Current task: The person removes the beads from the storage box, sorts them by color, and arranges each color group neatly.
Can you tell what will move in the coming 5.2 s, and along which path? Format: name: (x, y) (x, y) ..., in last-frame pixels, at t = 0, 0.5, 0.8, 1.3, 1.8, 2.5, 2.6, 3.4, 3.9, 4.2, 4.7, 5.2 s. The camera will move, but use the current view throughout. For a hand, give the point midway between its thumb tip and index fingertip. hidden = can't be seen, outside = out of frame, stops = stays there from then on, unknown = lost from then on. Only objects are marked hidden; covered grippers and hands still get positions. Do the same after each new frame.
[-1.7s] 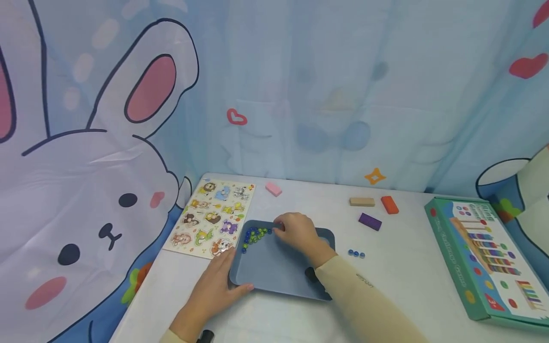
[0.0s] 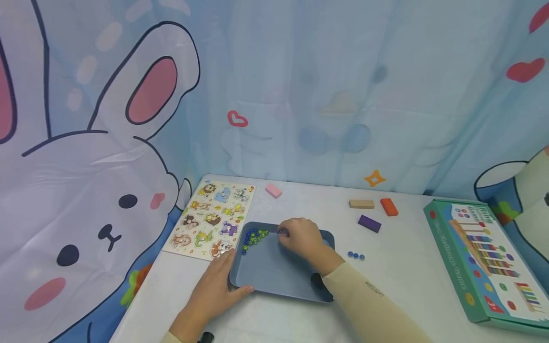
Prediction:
blue bead: (280, 233) (304, 226) (328, 229) (360, 237) (368, 255) stops
right hand: (288, 234) (313, 229) (338, 232) (369, 240) (376, 258) (376, 260) (373, 256) (320, 234) (315, 237) (304, 237) (275, 236) (267, 240)

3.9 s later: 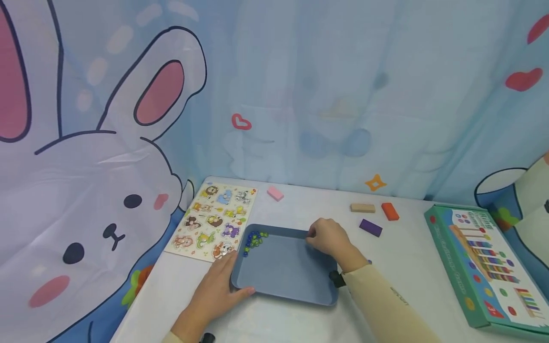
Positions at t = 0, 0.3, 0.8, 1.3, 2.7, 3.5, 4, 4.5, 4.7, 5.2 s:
green bead: hidden hidden hidden (260, 240) (306, 226) (363, 257) (363, 277) (363, 281) stops
right hand: (317, 240) (305, 240) (277, 239) (269, 242) (314, 229) (369, 262) (373, 281) (371, 285) (371, 279) (337, 244)

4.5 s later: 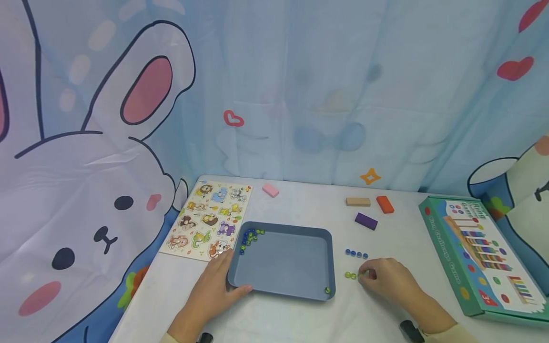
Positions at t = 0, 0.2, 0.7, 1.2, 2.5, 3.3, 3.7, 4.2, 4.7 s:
green bead: hidden hidden hidden hidden (257, 239) (280, 226) (309, 224) (346, 240) (366, 264)
right hand: (368, 279) (367, 273) (334, 239) (279, 228) (264, 241) (290, 227) (317, 227) (355, 243) (374, 268)

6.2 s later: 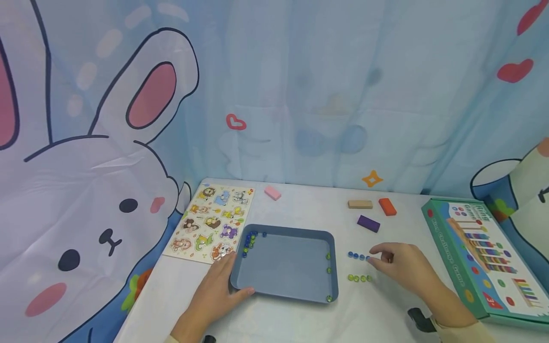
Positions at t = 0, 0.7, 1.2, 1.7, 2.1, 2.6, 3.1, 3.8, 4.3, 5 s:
blue bead: (264, 234) (264, 234) (264, 234) (265, 234) (266, 235) (283, 223) (328, 218) (372, 247) (373, 257) (373, 258)
right hand: (376, 259) (301, 228) (272, 234) (272, 236) (274, 239) (291, 225) (337, 221) (380, 250) (382, 261) (385, 243)

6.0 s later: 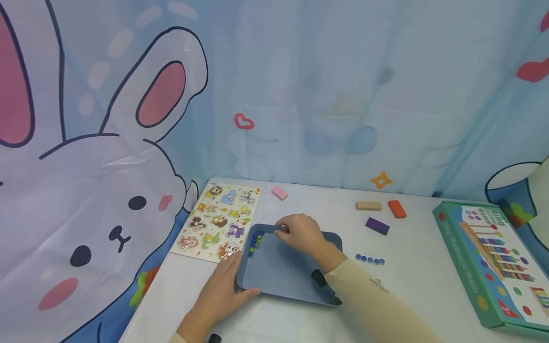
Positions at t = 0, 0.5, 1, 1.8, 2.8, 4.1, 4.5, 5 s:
green bead: hidden hidden (257, 244) (262, 249) (330, 226) (384, 281) stops
right hand: (284, 231) (266, 243) (264, 246) (271, 253) (340, 229) (394, 284) (393, 284) (383, 251)

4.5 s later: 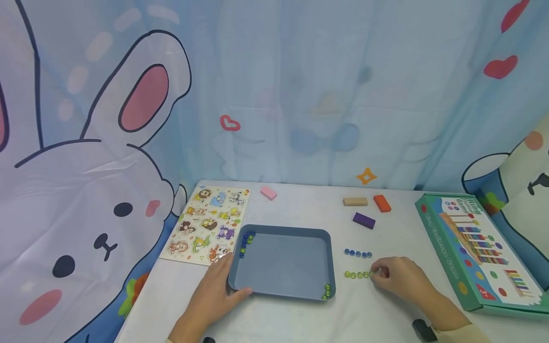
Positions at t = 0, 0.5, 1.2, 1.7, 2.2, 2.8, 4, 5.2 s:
green bead: hidden hidden hidden hidden (249, 241) (251, 242) (312, 234) (377, 270)
right hand: (380, 276) (370, 245) (275, 232) (261, 238) (257, 242) (258, 244) (320, 238) (385, 273)

